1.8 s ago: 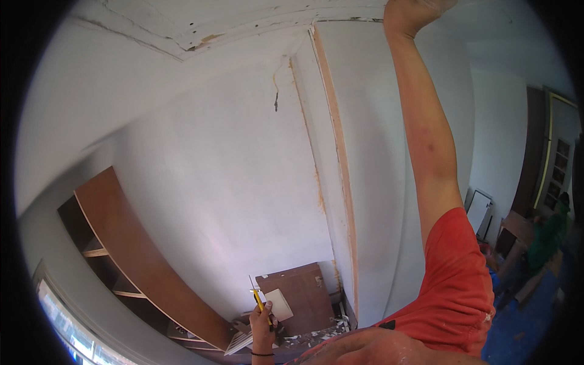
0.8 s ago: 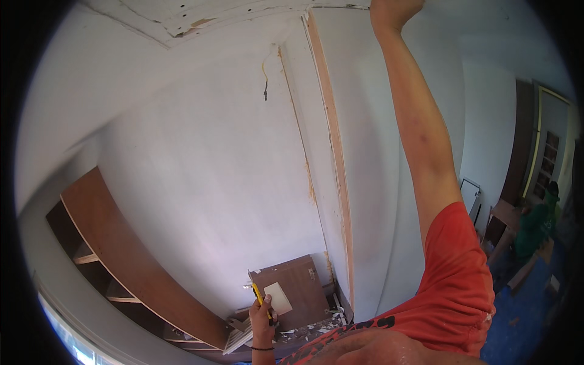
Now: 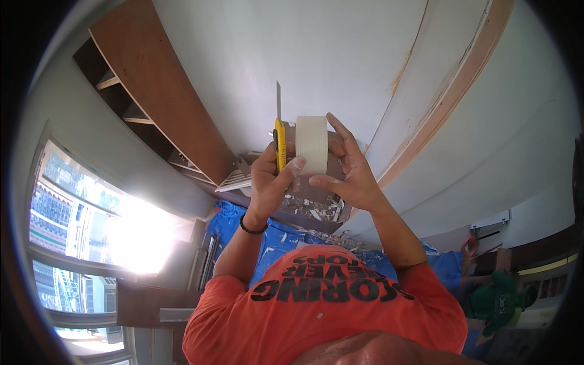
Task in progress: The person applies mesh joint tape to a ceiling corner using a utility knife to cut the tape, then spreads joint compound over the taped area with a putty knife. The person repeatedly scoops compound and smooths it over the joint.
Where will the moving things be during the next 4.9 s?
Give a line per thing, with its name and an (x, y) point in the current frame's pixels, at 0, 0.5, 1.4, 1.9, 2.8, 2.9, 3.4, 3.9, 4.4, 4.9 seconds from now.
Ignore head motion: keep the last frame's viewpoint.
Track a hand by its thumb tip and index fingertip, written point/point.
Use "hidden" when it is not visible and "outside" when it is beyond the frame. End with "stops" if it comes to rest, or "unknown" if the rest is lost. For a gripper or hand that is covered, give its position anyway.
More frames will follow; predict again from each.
yellow utility knife: (280, 137) (303, 160) (286, 207) (265, 218) (215, 213) (208, 214) (127, 207) hidden hidden hidden
roll of white mesh tape: (311, 144) (312, 157) (306, 175) (266, 189) (204, 184) (202, 182) (117, 164) hidden hidden hidden
left hand: (299, 158)/(298, 150) (308, 175)/(299, 160) (298, 210)/(284, 204) (271, 219)/(260, 210) (223, 216)/(210, 203) (216, 216)/(205, 203) (142, 205)/(117, 193) unknown
right hand: (313, 175)/(333, 115) (314, 180)/(320, 134) (335, 190)/(329, 151) (298, 206)/(293, 173) (222, 181)/(223, 168) (210, 172)/(211, 162) (151, 84)/(162, 75) unknown

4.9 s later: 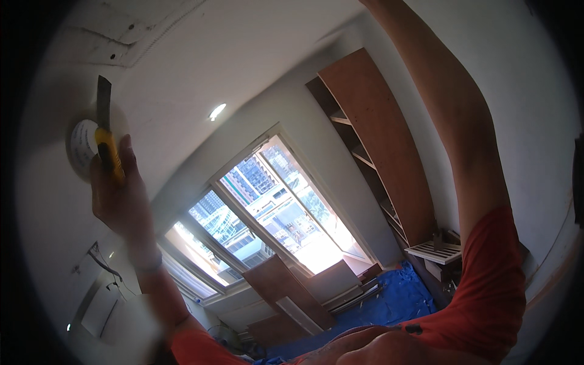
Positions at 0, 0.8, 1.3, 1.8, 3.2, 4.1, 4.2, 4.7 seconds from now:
yellow utility knife: (106, 143) (102, 131) (102, 126) (97, 126) (116, 133) (271, 253) (278, 255) (323, 248)
roll of white mesh tape: (94, 150) (103, 143) (103, 141) (103, 141) (119, 143) (310, 234) (314, 237) (347, 255)
left hand: (130, 144)/(99, 146) (129, 141)/(108, 136) (122, 155)/(110, 123) (123, 145)/(102, 129) (147, 136)/(115, 145) (291, 256)/(294, 255) (296, 256)/(297, 255) (337, 254)/(337, 253)
right hand: outside outside outside outside (128, 74)/(157, 73) (306, 240)/(303, 233) (312, 243)/(308, 237) (347, 254)/(350, 244)

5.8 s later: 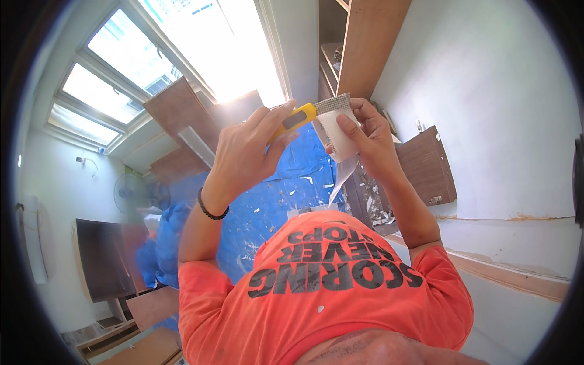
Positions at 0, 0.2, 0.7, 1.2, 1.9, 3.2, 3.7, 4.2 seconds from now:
yellow utility knife: (303, 115) (305, 117) (262, 113) (359, 76) hidden hidden hidden hidden
roll of white mesh tape: (336, 130) (340, 131) (349, 121) (344, 118) (513, 31) hidden hidden hidden
left hand: (290, 136)/(295, 100) (292, 138)/(297, 103) (285, 129)/(277, 103) (358, 86)/(350, 59) unknown
right hand: (340, 118)/(336, 109) (344, 117)/(338, 109) (366, 112)/(351, 101) (383, 77)/(346, 85) unknown

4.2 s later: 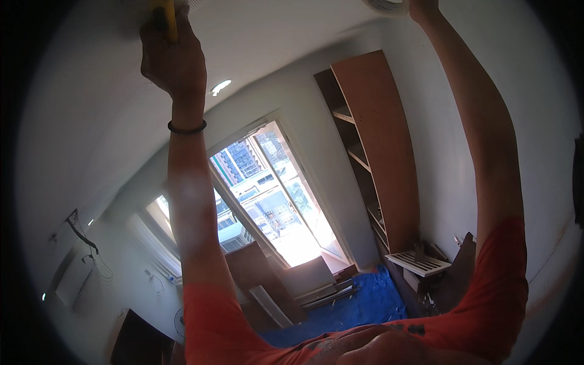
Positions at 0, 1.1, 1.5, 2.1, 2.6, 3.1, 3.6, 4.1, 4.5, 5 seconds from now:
yellow utility knife: (165, 16) (158, 26) (175, 11) (200, 6) (438, 187) (446, 271) (435, 329) (428, 341) (438, 317) (488, 302)
roll of white mesh tape: (387, 4) (393, 3) (399, 1) (421, 20) (464, 97) (488, 233) (459, 327) (442, 335) (441, 314) (486, 296)
left hand: (192, 7)/(165, 16) (191, 12)/(158, 34) (192, 9)/(168, 29) (204, 8)/(188, 20) (418, 150)/(441, 138) (452, 246)/(466, 245) (431, 335)/(441, 327) (421, 343)/(431, 336) (436, 325)/(431, 322) (487, 308)/(485, 305)
right hand: outside outside outside outside (476, 36)/(469, 52) (529, 216)/(518, 195) (462, 330)/(472, 322) (455, 341)/(451, 336) outside outside

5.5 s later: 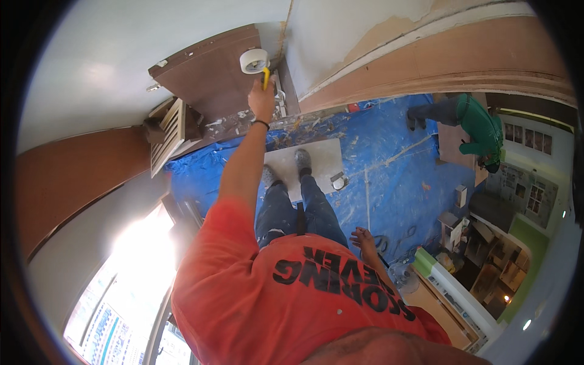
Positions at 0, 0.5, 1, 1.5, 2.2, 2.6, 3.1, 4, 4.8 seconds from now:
yellow utility knife: (266, 77) (268, 161) (259, 174) (228, 233) hidden hidden hidden hidden hidden
left hand: (273, 78)/(262, 82) (261, 151)/(271, 153) (268, 178)/(259, 152) (231, 233)/(232, 229) (239, 266)/(236, 261) (251, 284)/(247, 278) (257, 291)/(253, 285) (239, 270)/(237, 261) (309, 148)/(309, 145)
right hand: (358, 229)/(356, 228) (353, 214)/(352, 213) (346, 191)/(343, 190) (348, 212)/(346, 212) (357, 169)/(354, 168) (361, 183)/(358, 183) (370, 184)/(368, 184) (371, 196)/(368, 195) (344, 210)/(341, 210)

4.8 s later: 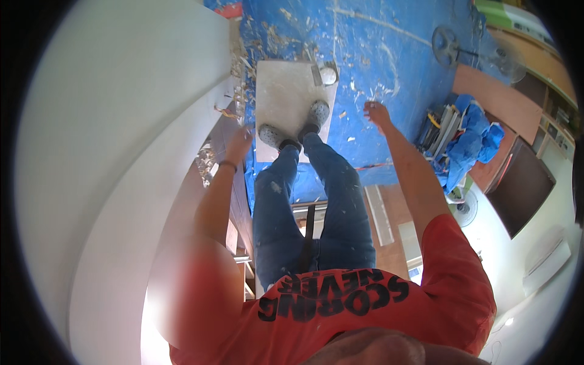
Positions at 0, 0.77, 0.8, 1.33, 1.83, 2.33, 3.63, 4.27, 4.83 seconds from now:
wide metal putty knife: (317, 75) (311, 78) (313, 78) (318, 73) (248, 99) outside hidden hidden hidden
metal plate with joint compound: (328, 75) (323, 77) (325, 78) (340, 76) (398, 88) (471, 292) hidden hidden (86, 330)
left hand: (250, 131)/(248, 125) (309, 71)/(309, 66) (308, 70)/(309, 65) (309, 67)/(308, 64) (226, 121)/(205, 96) (155, 352)/(129, 313) unknown
right hand: (364, 104)/(362, 104) (328, 68)/(330, 69) (327, 68)/(330, 68) (348, 72)/(346, 73) (420, 79)/(399, 55) (569, 183)/(544, 60) unknown

